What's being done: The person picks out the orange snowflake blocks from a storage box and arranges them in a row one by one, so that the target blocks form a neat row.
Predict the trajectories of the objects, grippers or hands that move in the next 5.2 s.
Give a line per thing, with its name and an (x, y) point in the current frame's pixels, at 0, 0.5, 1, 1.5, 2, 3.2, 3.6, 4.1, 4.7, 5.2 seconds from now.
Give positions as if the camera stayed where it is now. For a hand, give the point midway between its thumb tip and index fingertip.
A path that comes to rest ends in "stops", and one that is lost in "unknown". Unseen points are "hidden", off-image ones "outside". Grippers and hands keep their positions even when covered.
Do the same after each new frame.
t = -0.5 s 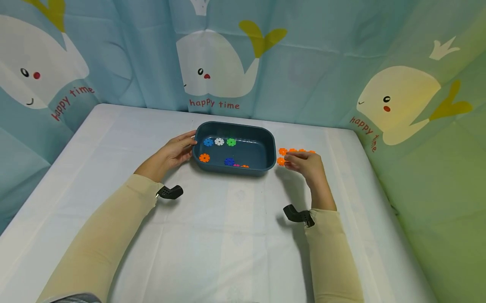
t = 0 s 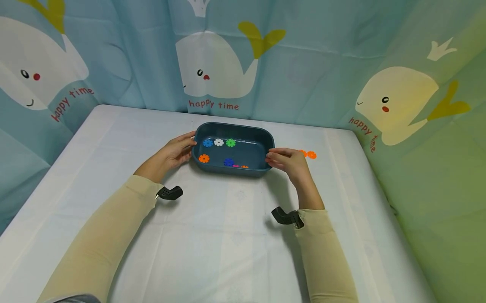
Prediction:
orange snowflake block: (204, 158) (204, 158) (204, 158) (204, 158) (204, 158) (204, 159) (205, 158) (207, 159) (218, 160) (237, 156)
right hand: (279, 152) (256, 154) (234, 157) (223, 161) (219, 161) (216, 160) (217, 160) (218, 161) (228, 160) (247, 154)

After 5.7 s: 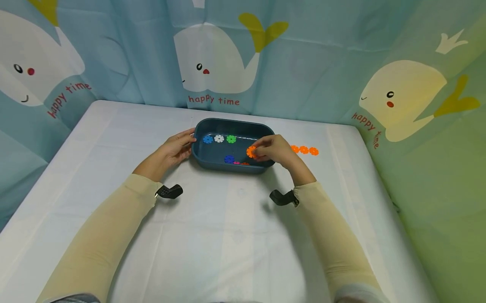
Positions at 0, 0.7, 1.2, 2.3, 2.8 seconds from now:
orange snowflake block: (252, 151) (275, 149) (295, 152) (303, 161) (303, 161)
right hand: (262, 150) (287, 147) (306, 152) (314, 159) (316, 160)

